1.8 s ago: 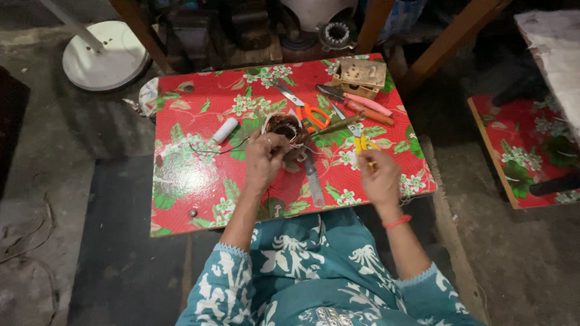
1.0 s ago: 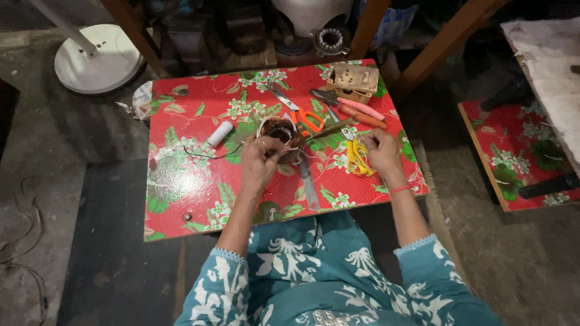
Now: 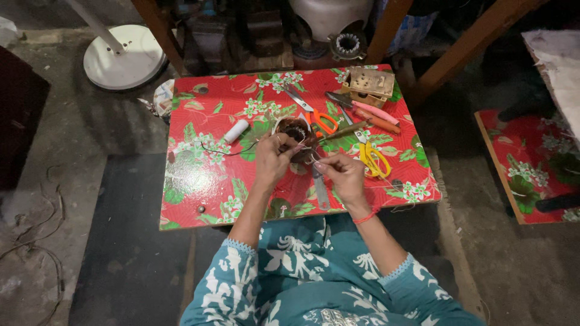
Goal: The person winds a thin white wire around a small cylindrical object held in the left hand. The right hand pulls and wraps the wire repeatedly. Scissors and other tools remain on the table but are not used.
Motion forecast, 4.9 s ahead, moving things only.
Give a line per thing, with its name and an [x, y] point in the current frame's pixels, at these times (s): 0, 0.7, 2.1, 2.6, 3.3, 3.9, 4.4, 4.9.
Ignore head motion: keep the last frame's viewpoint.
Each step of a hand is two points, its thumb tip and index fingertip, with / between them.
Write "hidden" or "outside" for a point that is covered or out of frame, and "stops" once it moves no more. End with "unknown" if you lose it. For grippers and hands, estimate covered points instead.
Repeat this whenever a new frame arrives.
right hand: [320, 165]/[321, 162] [320, 171]/[321, 167] [318, 156]/[319, 154] [311, 157]/[310, 152] [303, 140]/[294, 135] [304, 140]/[298, 141] [294, 139]/[297, 144] [297, 136]/[303, 141]

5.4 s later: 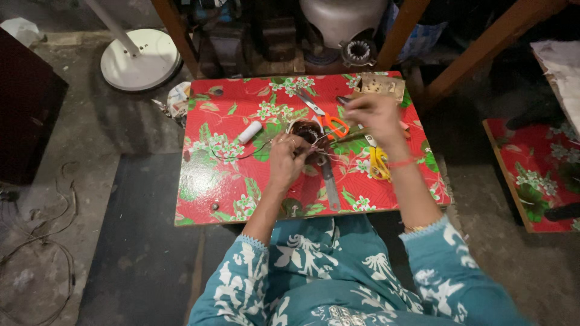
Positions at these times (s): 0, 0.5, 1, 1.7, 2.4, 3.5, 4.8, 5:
thin white wire: [333, 132] [429, 135] [326, 144] [324, 146] [320, 141] [323, 150] [361, 172] [400, 178]
right hand: [352, 114]/[351, 108] [550, 113]/[546, 111] [336, 134]/[341, 131] [330, 143]/[334, 139] [325, 148]/[329, 145] [323, 165]/[315, 152] [425, 110]/[411, 109] [545, 111]/[503, 88]

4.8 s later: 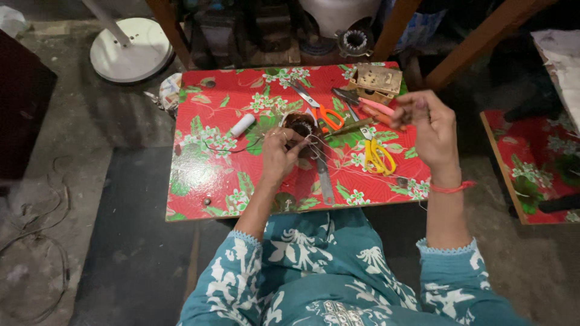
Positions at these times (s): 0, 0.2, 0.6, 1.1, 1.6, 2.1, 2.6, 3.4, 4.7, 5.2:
thin white wire: [353, 167] [392, 173] [414, 173] [396, 201] [337, 162] [344, 169] [346, 170] [340, 152] [344, 150] [331, 161]
right hand: [419, 103]/[405, 102] [541, 103]/[499, 79] [553, 104]/[541, 98] [479, 116]/[475, 113] [345, 127]/[341, 112] [368, 189]/[376, 184] [376, 183]/[381, 180] [376, 151]/[380, 137] [392, 149]/[387, 153] [351, 180]/[353, 175]

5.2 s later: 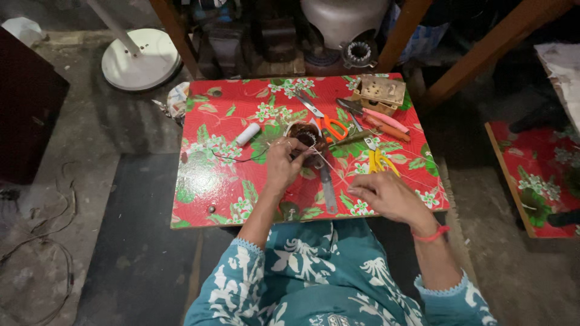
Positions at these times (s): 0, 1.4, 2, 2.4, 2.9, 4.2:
thin white wire: [333, 171] [333, 144] [332, 149] [327, 160] [326, 192] [321, 188]
right hand: [353, 190]/[355, 185] [356, 144]/[349, 151] [355, 150]/[347, 157] [349, 171]/[344, 173] [348, 231]/[344, 225] [338, 227]/[339, 223]

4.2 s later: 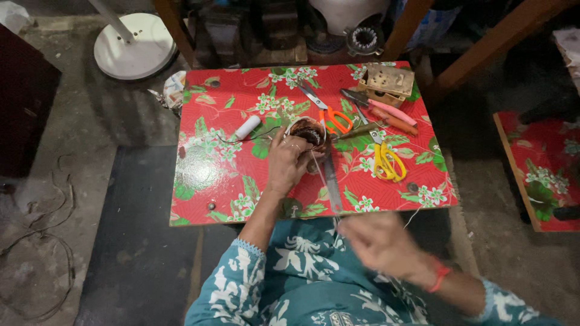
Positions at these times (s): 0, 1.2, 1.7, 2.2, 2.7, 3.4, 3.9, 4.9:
thin white wire: [326, 187] [339, 169] [337, 149] [322, 187] [353, 166] [323, 165] stops
right hand: [344, 229]/[345, 224] [363, 183]/[364, 186] [359, 154]/[358, 156] [333, 228]/[337, 219] [408, 177]/[416, 179] [324, 158]/[315, 142] [330, 151]/[317, 141] [321, 156]/[316, 140]

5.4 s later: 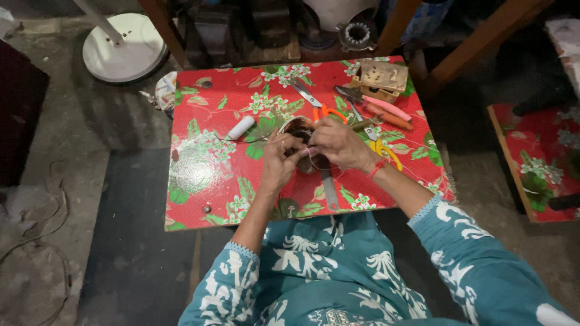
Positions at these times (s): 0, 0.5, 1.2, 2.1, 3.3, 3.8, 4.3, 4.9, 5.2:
right hand: [318, 150]/[313, 143] [309, 199]/[314, 175] [358, 117]/[352, 112] [354, 108]/[357, 104] [344, 141]/[343, 140] [326, 167]/[325, 165] [323, 162]/[323, 160] [320, 167]/[322, 163] [316, 166]/[318, 164]

